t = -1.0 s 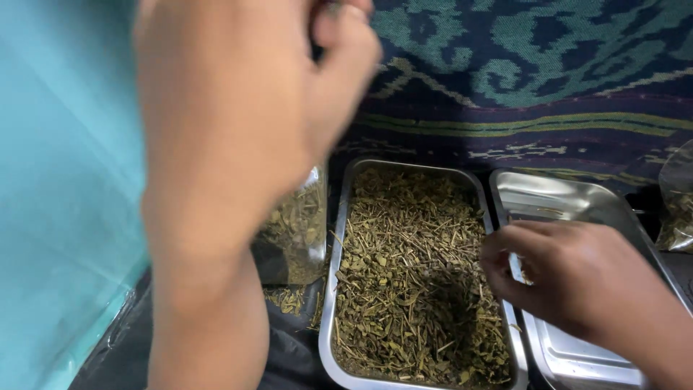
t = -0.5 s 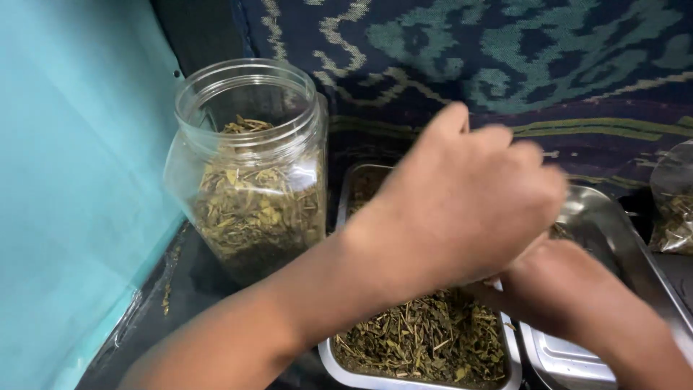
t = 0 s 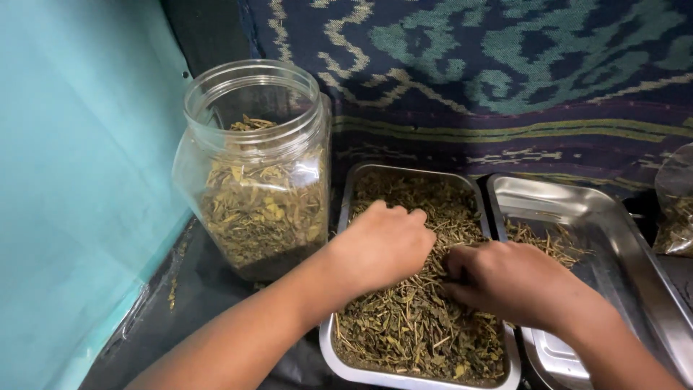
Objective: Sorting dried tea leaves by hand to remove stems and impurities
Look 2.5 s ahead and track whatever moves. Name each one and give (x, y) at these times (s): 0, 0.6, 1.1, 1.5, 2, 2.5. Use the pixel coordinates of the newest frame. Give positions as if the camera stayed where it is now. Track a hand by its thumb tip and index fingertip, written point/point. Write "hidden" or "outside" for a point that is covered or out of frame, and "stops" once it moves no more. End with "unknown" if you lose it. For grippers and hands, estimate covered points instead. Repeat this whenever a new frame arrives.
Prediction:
pinch of dried tea leaves: hidden hidden (398, 282) (408, 295) (430, 280) (442, 240)
left hand: (420, 244)/(417, 250) (411, 252)/(400, 250) (392, 264)/(401, 252) (402, 276)/(405, 265) (415, 267)/(413, 273) (423, 233)/(418, 240)
right hand: (447, 291)/(463, 282) (447, 287)/(458, 279) (444, 288)/(456, 275) (445, 286)/(457, 273) (445, 286)/(453, 270) (448, 286)/(452, 265)

